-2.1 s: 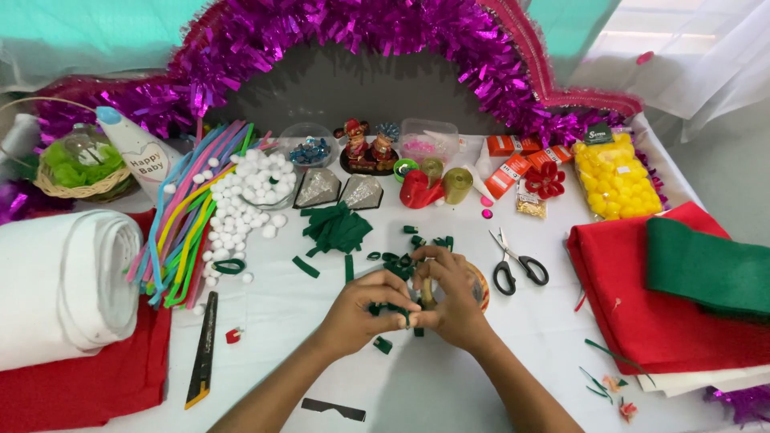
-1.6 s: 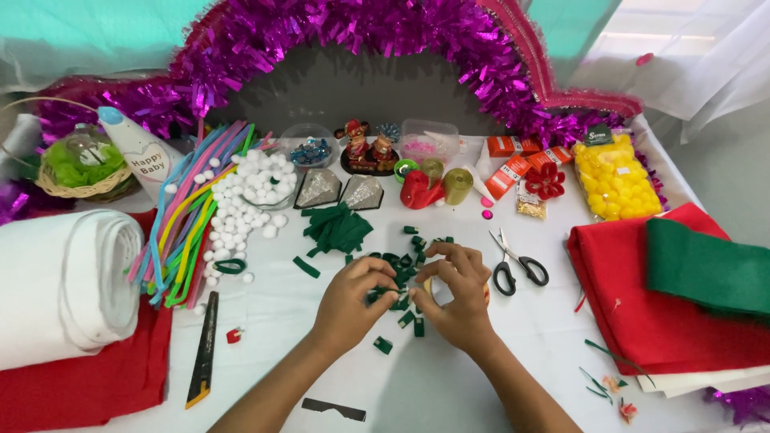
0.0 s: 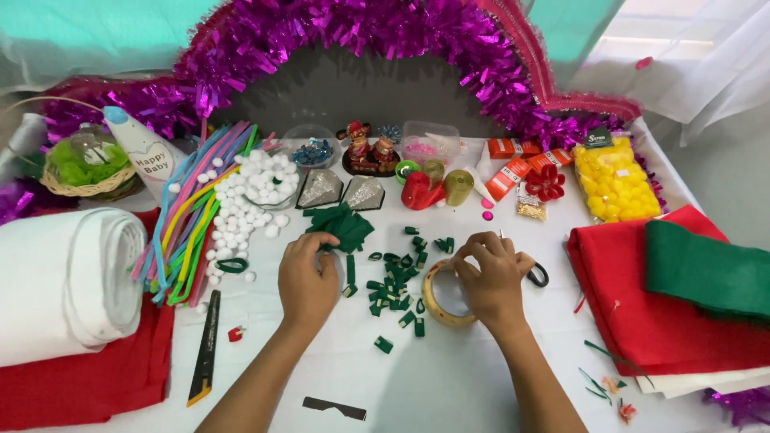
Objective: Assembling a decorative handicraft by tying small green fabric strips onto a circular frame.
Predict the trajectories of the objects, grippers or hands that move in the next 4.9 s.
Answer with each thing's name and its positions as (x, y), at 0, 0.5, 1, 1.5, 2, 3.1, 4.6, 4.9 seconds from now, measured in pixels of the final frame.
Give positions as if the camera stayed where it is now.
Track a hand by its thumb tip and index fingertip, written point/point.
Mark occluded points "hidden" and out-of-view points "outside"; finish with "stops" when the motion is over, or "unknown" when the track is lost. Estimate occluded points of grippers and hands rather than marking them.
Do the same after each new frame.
small green felt strip: (350, 268) (354, 275) (376, 268) (388, 276) (395, 284) stops
left hand: (322, 256)/(338, 247) (341, 269)/(346, 269) (374, 274)/(378, 265) (383, 280)/(390, 277) (376, 288)/(395, 278) (393, 287)/(388, 280) (391, 284)/(390, 271) (392, 287)/(391, 272)
right hand: (457, 259)/(458, 263) (459, 255)/(458, 255) (413, 300)/(416, 301) (413, 302)/(414, 300) (414, 298)/(415, 295) (410, 304)/(413, 303) (410, 300)/(414, 301) (408, 306)/(413, 306)

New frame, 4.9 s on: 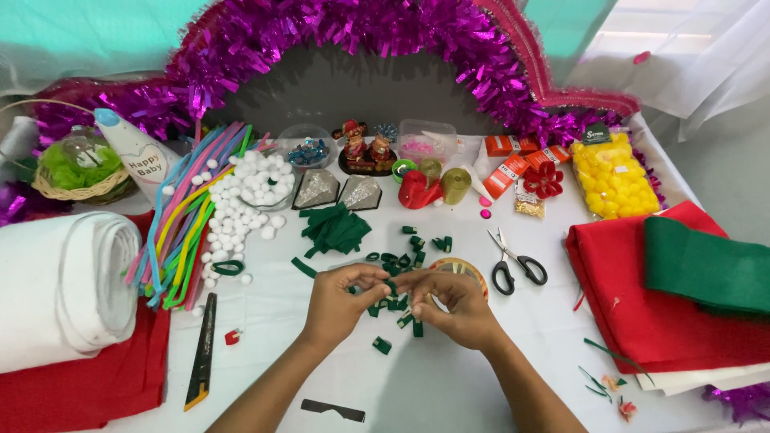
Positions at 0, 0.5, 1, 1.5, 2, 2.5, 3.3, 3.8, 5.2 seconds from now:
small green felt strip: (391, 286) (394, 293) (397, 294) (399, 294) (398, 293) (398, 293) (398, 296) stops
left hand: (388, 287)/(387, 273) (391, 290)/(396, 282) (393, 297)/(395, 293) (395, 295)/(399, 287) (392, 294)/(395, 288) (394, 296)/(396, 284) (395, 300)/(396, 289) (393, 300)/(395, 292) (396, 302)/(396, 296)
right hand: (404, 307)/(409, 307) (403, 304)/(406, 305) (415, 284)/(410, 284) (409, 284)/(404, 285) (410, 281)/(405, 283) (408, 281)/(404, 281) (402, 285)/(399, 290) (401, 288)/(398, 293) (401, 300)/(398, 295)

